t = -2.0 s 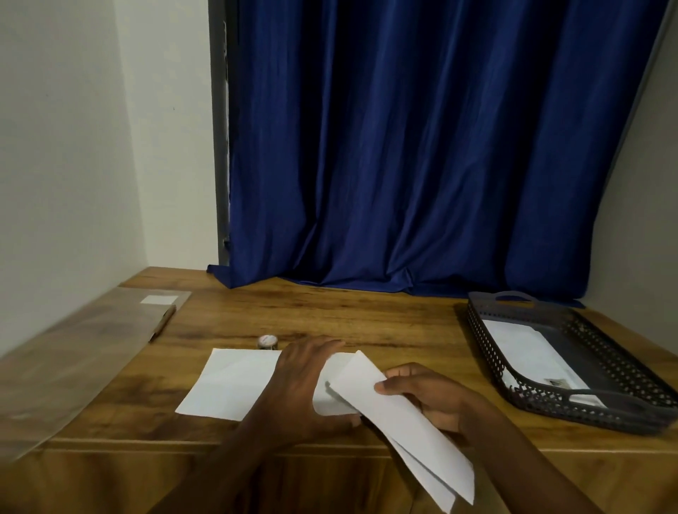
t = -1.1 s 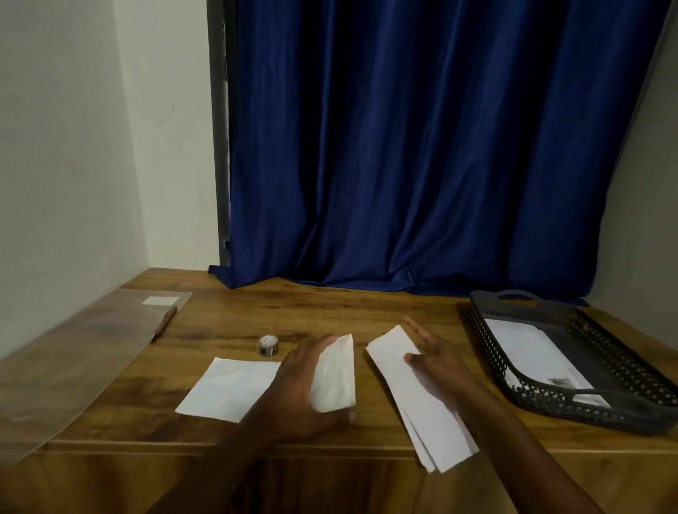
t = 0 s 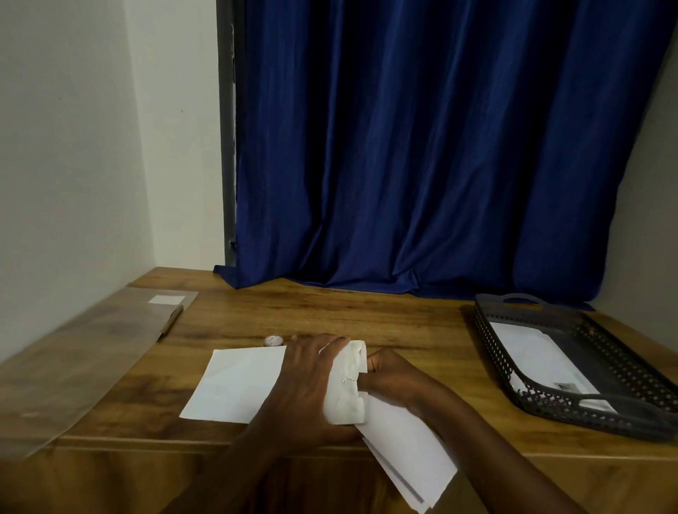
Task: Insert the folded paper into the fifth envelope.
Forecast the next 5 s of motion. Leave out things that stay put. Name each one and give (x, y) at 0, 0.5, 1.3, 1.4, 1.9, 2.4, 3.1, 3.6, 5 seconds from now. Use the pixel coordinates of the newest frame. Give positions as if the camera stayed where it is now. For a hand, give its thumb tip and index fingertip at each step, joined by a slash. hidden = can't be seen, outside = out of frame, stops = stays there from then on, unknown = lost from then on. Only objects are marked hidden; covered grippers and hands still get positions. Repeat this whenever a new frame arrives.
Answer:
white envelope: (275, 385) (273, 384) (269, 385) (269, 385) (270, 384) (265, 384) (273, 383) (272, 391) (304, 429)
folded white paper: (397, 435) (398, 433) (414, 408) (412, 409) (369, 402) (366, 392) hidden hidden hidden
left hand: (361, 420)/(343, 343) (365, 420)/(346, 342) (360, 421)/(342, 338) (358, 421)/(343, 338) (360, 416)/(349, 346) (357, 420)/(341, 339) (362, 423)/(345, 341) (364, 408)/(351, 347) (236, 453)/(250, 431)
right hand: (344, 383)/(353, 388) (347, 384)/(355, 389) (380, 386)/(374, 383) (378, 381)/(370, 384) (360, 374)/(351, 350) (402, 365)/(422, 354) (347, 390)/(349, 403) (372, 368)/(364, 366) (384, 431)/(373, 425)

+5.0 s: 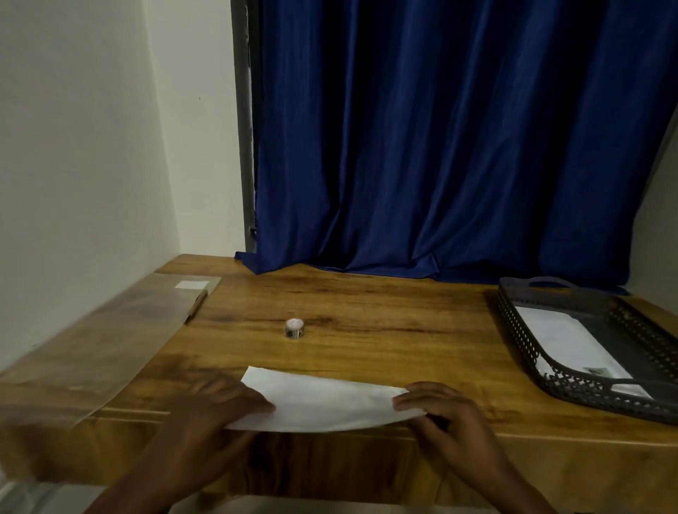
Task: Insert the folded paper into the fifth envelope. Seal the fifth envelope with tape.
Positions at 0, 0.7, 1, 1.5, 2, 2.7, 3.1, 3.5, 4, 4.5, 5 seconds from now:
white envelope: (326, 404) (341, 374) stops
small tape roll: (295, 327) (295, 327) (295, 327) (296, 326) (357, 329) (362, 342) (360, 340) (351, 333) (336, 320) (321, 323) (321, 323)
small piece of printed tape: hidden hidden hidden hidden hidden hidden (373, 342) (383, 336) (386, 336) (409, 323) (402, 349)
left hand: (261, 427)/(274, 407) (275, 362)/(274, 338) (280, 357)/(272, 332) (290, 340)/(310, 321) (363, 336)/(356, 319) (357, 357)/(364, 326) (363, 352)/(359, 326) (359, 346)/(349, 324) (340, 330)/(337, 310) (377, 349)/(372, 324) (400, 383)/(390, 355)
right hand: (405, 410)/(394, 405) (404, 358)/(416, 334) (401, 354)/(409, 339) (410, 346)/(415, 334) (427, 340)/(420, 333) (378, 350)/(376, 348) (383, 349)/(377, 349) (389, 342)/(385, 341) (385, 340)/(388, 344) (410, 328)/(408, 330) (406, 345)/(410, 344)

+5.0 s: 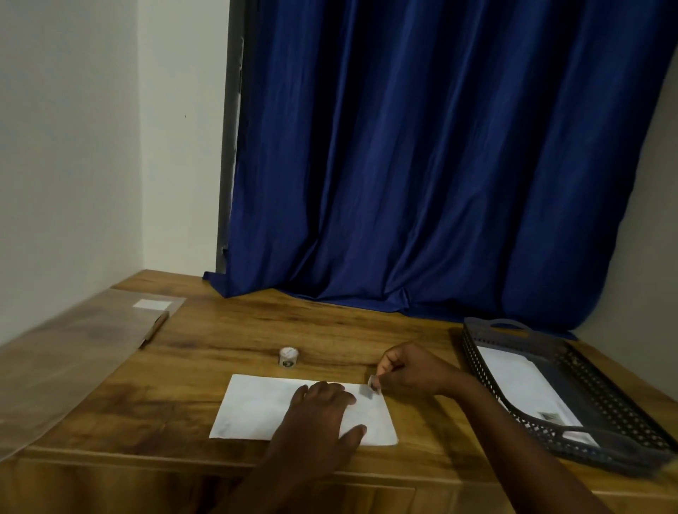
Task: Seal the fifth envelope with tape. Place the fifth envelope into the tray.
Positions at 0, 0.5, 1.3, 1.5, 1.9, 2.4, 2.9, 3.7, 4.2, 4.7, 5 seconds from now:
white envelope: (304, 409) (304, 409) (304, 409) (304, 409) (304, 409) (304, 409) (304, 409) (382, 362) (544, 347) (525, 385) (530, 387)
small piece of printed tape: (369, 388) (360, 393) (358, 395) (358, 396) (357, 397) (358, 397) (360, 398) (439, 368) (573, 377) (562, 416) (564, 416)
left hand: (365, 424)/(356, 393) (365, 425)/(359, 384) (363, 426)/(360, 395) (364, 425)/(358, 396) (364, 425)/(358, 397) (364, 426)/(357, 397) (368, 423)/(342, 360) (356, 413)/(339, 352) (436, 429)/(416, 390) stops
right hand: (373, 383)/(377, 382) (359, 390)/(361, 387) (357, 396)/(364, 382) (355, 389)/(363, 381) (347, 388)/(362, 378) (359, 401)/(362, 379) (356, 370)/(348, 369) (396, 347)/(399, 350) (561, 346)/(561, 348) (539, 389)/(550, 379) (530, 351)/(536, 358)

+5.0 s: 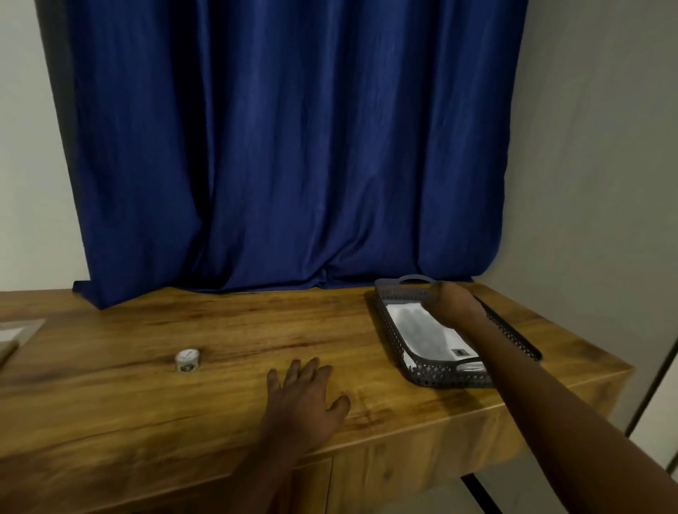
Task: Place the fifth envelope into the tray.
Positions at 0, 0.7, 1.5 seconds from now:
small tape roll: (188, 360) (188, 360) (34, 342)
left hand: (348, 392)/(330, 360) (110, 421)/(112, 399) (86, 421)/(71, 391)
right hand: (428, 301)/(434, 306) (190, 366)/(210, 359) (16, 352)/(29, 329)

